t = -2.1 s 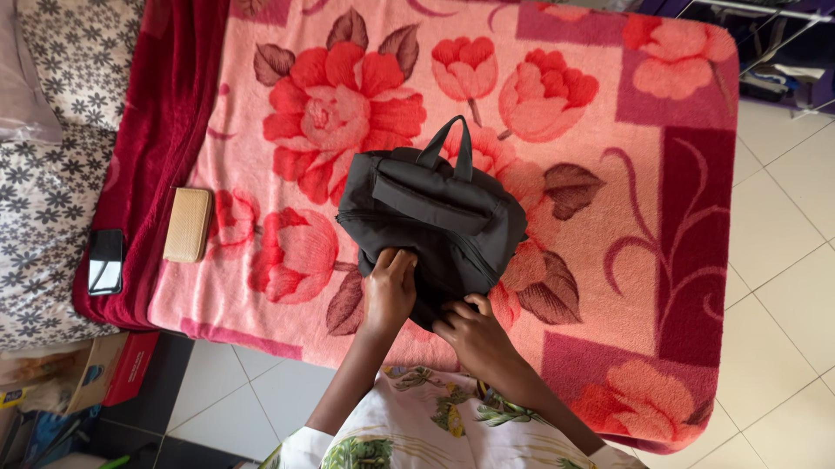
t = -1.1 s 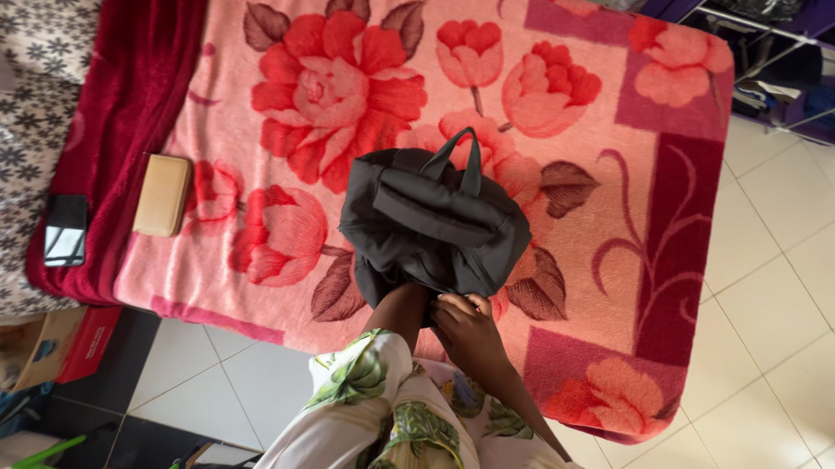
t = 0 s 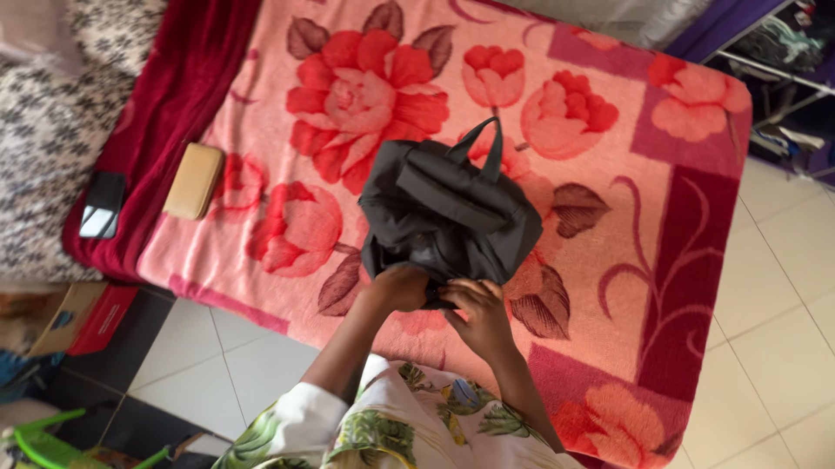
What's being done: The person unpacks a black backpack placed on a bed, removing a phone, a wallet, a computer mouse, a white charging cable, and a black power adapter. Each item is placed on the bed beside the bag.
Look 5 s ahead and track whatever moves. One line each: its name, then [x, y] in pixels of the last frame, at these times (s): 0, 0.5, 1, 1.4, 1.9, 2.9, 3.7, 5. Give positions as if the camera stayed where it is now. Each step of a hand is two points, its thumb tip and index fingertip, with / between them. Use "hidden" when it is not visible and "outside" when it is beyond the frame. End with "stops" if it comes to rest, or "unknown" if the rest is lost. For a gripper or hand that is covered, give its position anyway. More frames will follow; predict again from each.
black backpack: [450, 219] [451, 205] [458, 196] [458, 196] [458, 196] [458, 196] [458, 196] [430, 178]
black computer mouse: hidden [351, 305] [265, 388] [181, 367] [152, 207] [145, 125] stops
left hand: [435, 306]/[433, 284] [327, 303]/[366, 279] [156, 411]/[178, 372] [28, 447]/[52, 424] [68, 284]/[85, 275] [126, 226]/[139, 225] [267, 337]/[272, 338] [451, 235]/[445, 239]
right hand: [440, 309]/[444, 296] [481, 296]/[464, 297] [301, 347]/[274, 345] [201, 335]/[191, 341] [163, 199]/[163, 200] [202, 203]/[195, 205] [371, 370]/[366, 363] [475, 238]/[474, 260]

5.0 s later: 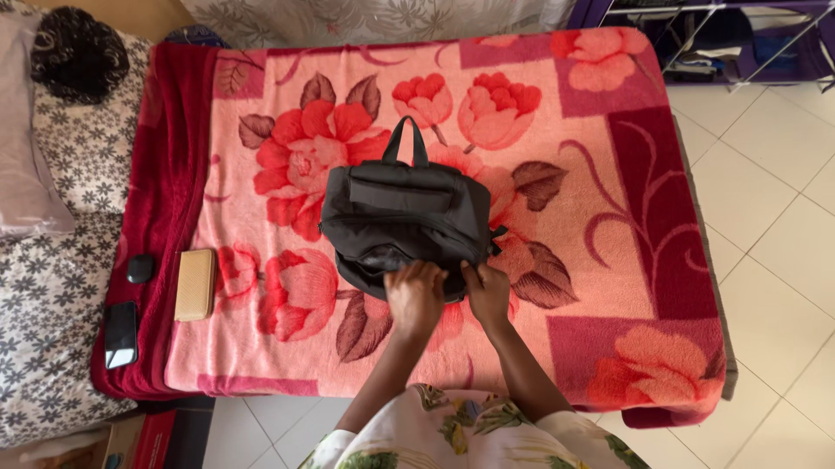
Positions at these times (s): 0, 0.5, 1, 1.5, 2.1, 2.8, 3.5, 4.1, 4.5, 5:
black backpack: [407, 224] [406, 230] [402, 221] [396, 216] [390, 221] [388, 221] [390, 215] [423, 274] stops
left hand: [440, 268]/[437, 273] [325, 250]/[321, 260] [448, 261]/[432, 249] [435, 246]/[425, 243] [441, 255]/[426, 252] [422, 236]/[407, 240] [407, 231]/[392, 252] [369, 317]/[360, 310] [394, 318]/[359, 324] [415, 345]/[407, 335]
right hand: [464, 263]/[472, 284] [468, 260]/[474, 283] [462, 247]/[464, 263] [442, 256]/[444, 266] [447, 270]/[451, 291] [464, 297]/[467, 304] [486, 253]/[485, 251] [457, 277]/[461, 269] [434, 335]/[428, 327] [452, 306]/[444, 294]

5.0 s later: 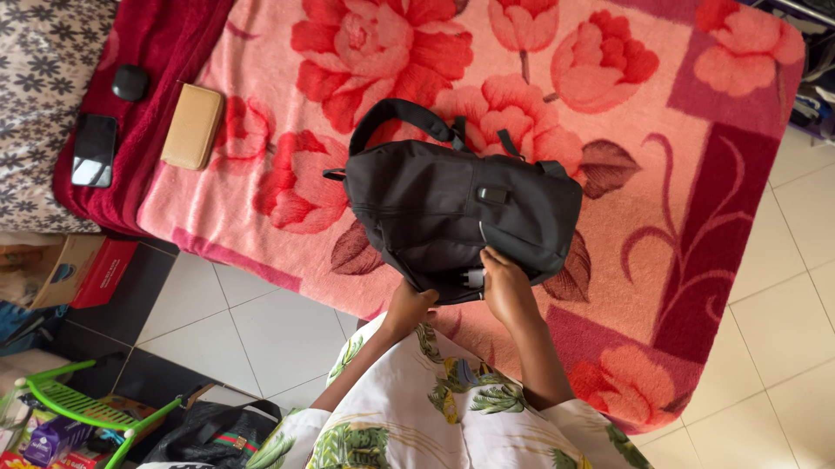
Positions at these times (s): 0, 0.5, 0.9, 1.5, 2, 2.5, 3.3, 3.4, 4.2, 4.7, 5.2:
black backpack: [461, 218] [462, 215] [459, 216] [452, 213] [449, 210] [473, 190] stops
white charger with cable: hidden hidden hidden hidden hidden [432, 269] [259, 300] [215, 313] [162, 177] [166, 65] [131, 50]
left hand: [434, 293]/[425, 276] [452, 285]/[456, 282] [456, 266]/[458, 238] [499, 279]/[505, 252] [491, 272]/[493, 269] [430, 272]/[437, 266] [274, 285]/[282, 281] [231, 290]/[244, 286] [169, 187]/[183, 191] [195, 175]/[202, 182] [192, 174]/[202, 180]
right hand: [489, 271]/[483, 254] [484, 288]/[484, 244] [482, 289]/[497, 240] [511, 271]/[516, 253] [516, 266]/[515, 255] [471, 269]/[466, 243] [282, 292]/[280, 280] [251, 297]/[251, 288] [193, 186]/[195, 185] [185, 78]/[200, 82] [194, 164]/[195, 164]

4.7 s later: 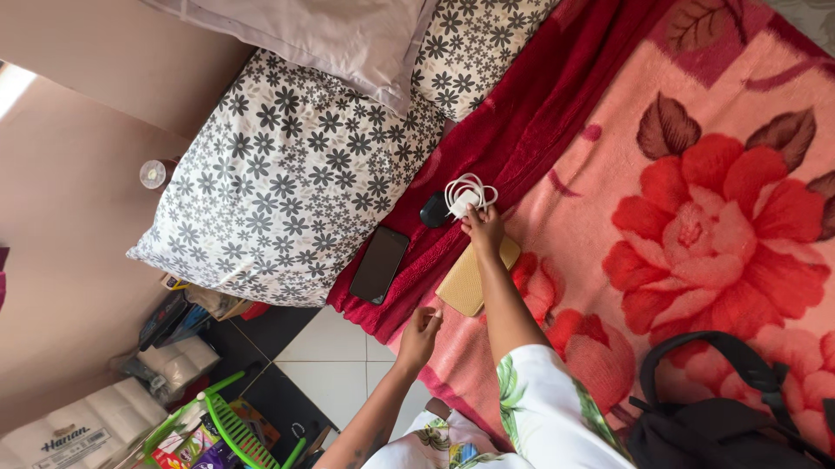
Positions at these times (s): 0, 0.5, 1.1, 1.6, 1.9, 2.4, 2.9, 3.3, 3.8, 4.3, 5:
black backpack: [731, 436] [731, 436] [731, 436] [718, 440] [713, 434] [687, 442] [683, 437] [710, 454] outside outside outside
white charger with cable: [468, 198] [444, 175] stops
left hand: [441, 309]/[436, 309] [454, 327]/[455, 329] outside outside outside outside outside outside outside outside outside
right hand: [468, 203]/[472, 202] [454, 310]/[451, 306] outside outside outside outside outside outside outside outside outside

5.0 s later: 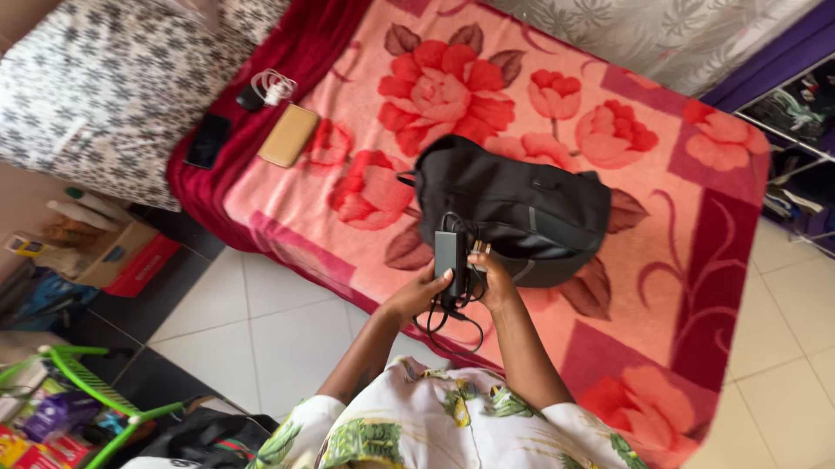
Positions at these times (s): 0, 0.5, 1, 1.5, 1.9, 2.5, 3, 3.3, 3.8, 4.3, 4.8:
black power adapter with cord: [451, 263] [322, 237] [303, 168] [336, 96] [338, 90] [329, 92] stops
left hand: [452, 276]/[453, 257] [339, 257]/[344, 249] [313, 196]/[306, 189] [322, 143]/[316, 141] [329, 154]/[325, 151] [341, 181]/[348, 183] [437, 302]/[441, 307] [549, 413]/[539, 413] outside outside [826, 390]/[816, 393]
right hand: [473, 257]/[463, 253] [342, 250]/[354, 237] [318, 184]/[328, 177] [348, 121]/[365, 99] [346, 130]/[345, 106] [352, 186]/[363, 177] [438, 321]/[446, 314] [519, 416]/[534, 413] outside outside outside/[826, 395]

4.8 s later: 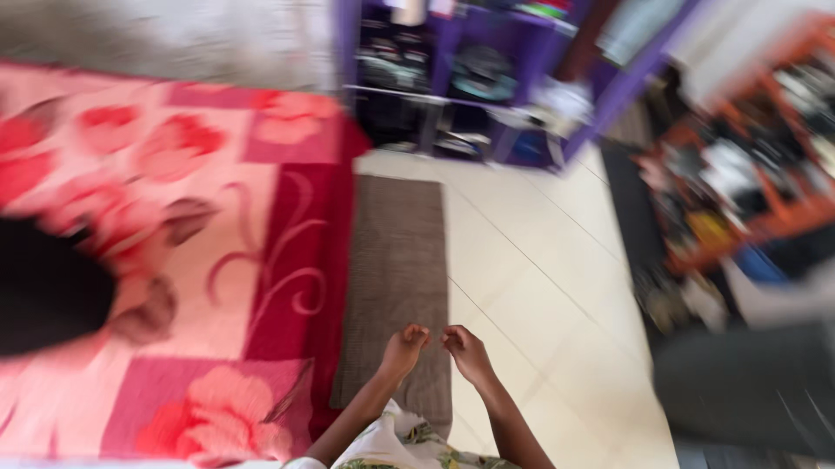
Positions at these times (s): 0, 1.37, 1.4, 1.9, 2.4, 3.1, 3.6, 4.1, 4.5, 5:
black backpack: [50, 287] [15, 277] [13, 278] [16, 287] [20, 287] [145, 252] [272, 186] [272, 183] [281, 182] [283, 182]
left hand: [426, 332]/[427, 337] [122, 255]/[141, 267] [114, 257]/[136, 271] [58, 284]/[115, 278] [86, 289]/[120, 280] [214, 242]/[232, 231] [331, 146]/[348, 142] [307, 199]/[300, 211] [322, 200]/[321, 216] [333, 201]/[335, 210]
right hand: [447, 339]/[444, 332] [88, 229]/[125, 227] [83, 231]/[121, 227] [77, 242]/[114, 234] [90, 240]/[125, 235] [196, 190]/[216, 184] [306, 128]/[315, 122] [310, 121]/[304, 105] [311, 192]/[308, 197] [315, 189]/[301, 189]

